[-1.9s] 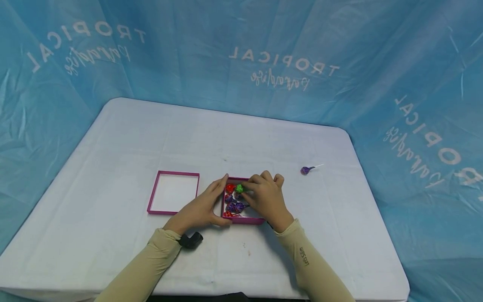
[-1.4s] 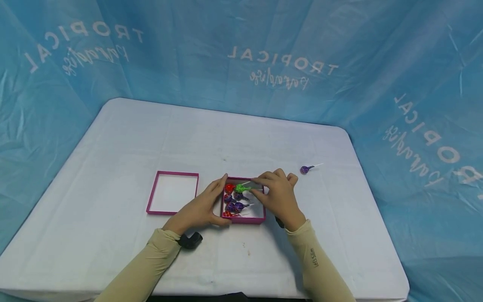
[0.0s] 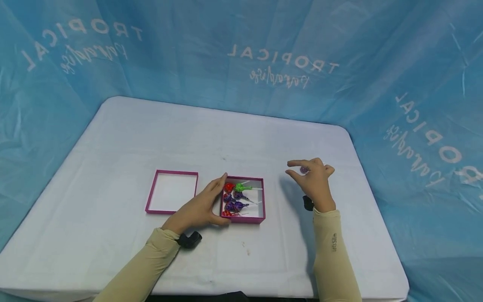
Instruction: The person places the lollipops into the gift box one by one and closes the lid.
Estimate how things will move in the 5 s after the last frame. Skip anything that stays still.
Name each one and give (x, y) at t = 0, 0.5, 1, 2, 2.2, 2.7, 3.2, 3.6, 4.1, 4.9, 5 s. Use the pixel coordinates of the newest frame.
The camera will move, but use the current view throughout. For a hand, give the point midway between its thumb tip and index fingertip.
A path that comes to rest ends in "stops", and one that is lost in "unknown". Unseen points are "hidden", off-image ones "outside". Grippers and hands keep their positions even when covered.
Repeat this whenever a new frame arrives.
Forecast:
purple lollipop: (304, 169) (304, 169) (304, 169) (305, 169) (305, 168) (305, 169) (302, 167) (298, 165) (291, 164) (266, 171) (262, 175)
right hand: (289, 168) (303, 167) (307, 167) (308, 168) (308, 168) (306, 169) (304, 169) (298, 166) (291, 165) (265, 174) (261, 177)

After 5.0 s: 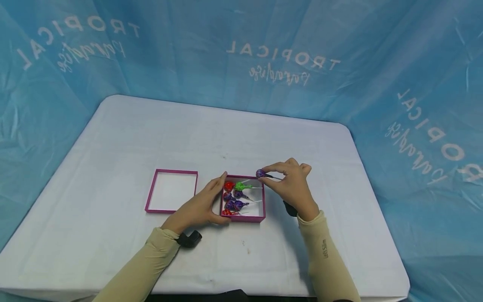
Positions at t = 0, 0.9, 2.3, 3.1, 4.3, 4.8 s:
purple lollipop: (262, 174) (237, 194) (235, 196) (237, 195) hidden hidden
right hand: (261, 176) (238, 196) (238, 196) (248, 194) (187, 191) (178, 199)

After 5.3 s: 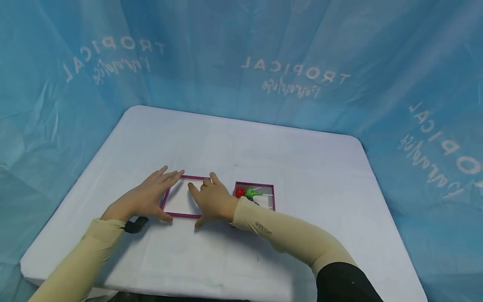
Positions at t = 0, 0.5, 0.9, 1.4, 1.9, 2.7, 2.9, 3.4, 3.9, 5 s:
magenta gift box lid: (186, 196) (186, 196) (186, 196) (186, 196) (187, 197) (190, 184) (202, 185) (239, 176) (239, 182) (255, 198)
left hand: (178, 197) (177, 198) (177, 197) (177, 196) (177, 195) (177, 179) (188, 174) (218, 180) (224, 182) (245, 198)
right hand: (193, 207) (191, 208) (191, 210) (193, 206) (197, 199) (207, 184) (221, 182) (256, 179) (260, 177) (271, 199)

